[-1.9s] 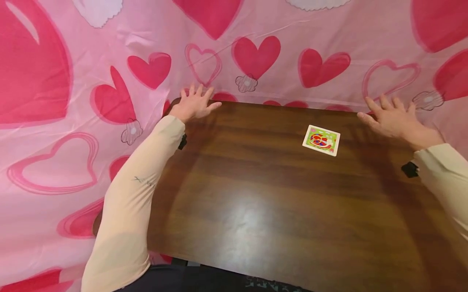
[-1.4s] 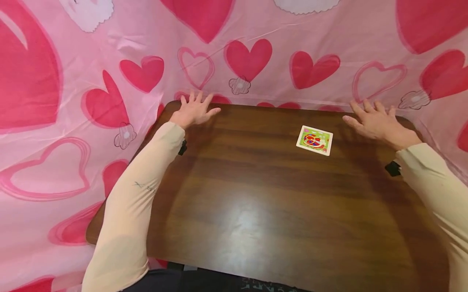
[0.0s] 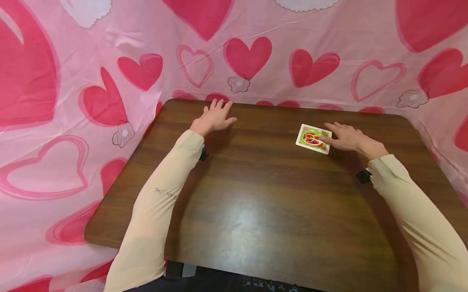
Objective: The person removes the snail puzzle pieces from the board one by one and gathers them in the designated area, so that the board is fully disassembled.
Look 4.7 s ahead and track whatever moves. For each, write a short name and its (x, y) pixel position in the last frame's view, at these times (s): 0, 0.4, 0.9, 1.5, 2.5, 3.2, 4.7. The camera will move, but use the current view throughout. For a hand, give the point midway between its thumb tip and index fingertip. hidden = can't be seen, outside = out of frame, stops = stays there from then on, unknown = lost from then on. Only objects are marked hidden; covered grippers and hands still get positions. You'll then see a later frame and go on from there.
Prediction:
snail puzzle board: (314, 139) (313, 139) (312, 139) (310, 140) (293, 142) (281, 145) (279, 147)
right hand: (325, 131) (322, 136) (319, 142) (317, 143) (298, 146) (286, 149) (290, 150)

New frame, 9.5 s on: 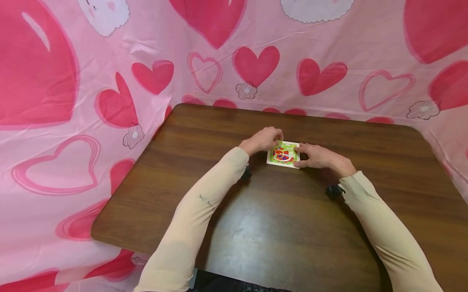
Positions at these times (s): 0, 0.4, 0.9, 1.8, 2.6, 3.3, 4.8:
green and pink corner puzzle piece: (277, 144) (273, 145) (265, 144) (250, 139) (246, 141) stops
left hand: (281, 142) (276, 141) (268, 139) (252, 133) (246, 136) (256, 131) (283, 144)

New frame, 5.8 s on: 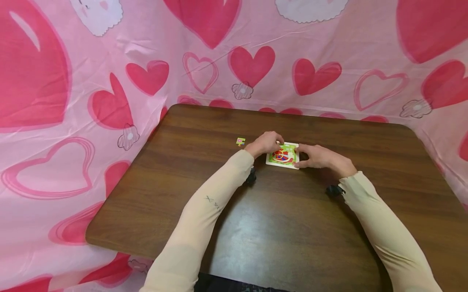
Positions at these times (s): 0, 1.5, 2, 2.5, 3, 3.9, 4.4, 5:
green edge puzzle piece: (283, 147) (284, 146) (283, 145) (274, 141) (264, 140) (253, 143) stops
left hand: (283, 146) (286, 146) (286, 143) (277, 137) (265, 136) (253, 139) (251, 139) (257, 139)

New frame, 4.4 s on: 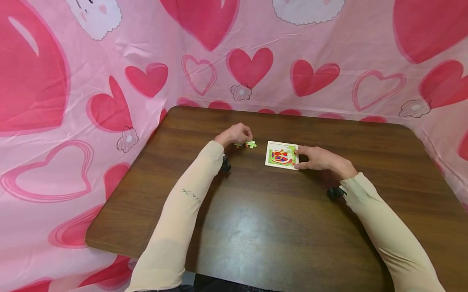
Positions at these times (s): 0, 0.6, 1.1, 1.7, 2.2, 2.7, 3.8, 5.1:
left hand: (250, 140) (256, 140) (268, 137) (288, 140) (293, 147) stops

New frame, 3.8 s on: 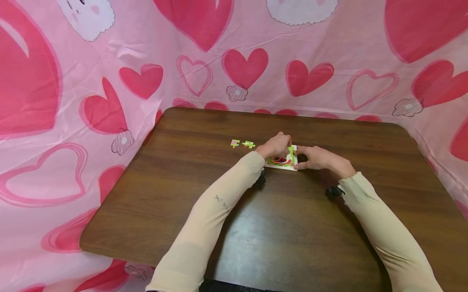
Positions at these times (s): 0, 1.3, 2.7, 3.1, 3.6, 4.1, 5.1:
green corner puzzle piece: (291, 150) (292, 149) (271, 143) (263, 143) (261, 145) (260, 147) hidden
left hand: (290, 149) (291, 149) (273, 138) (265, 139) (263, 141) (263, 138) (271, 148)

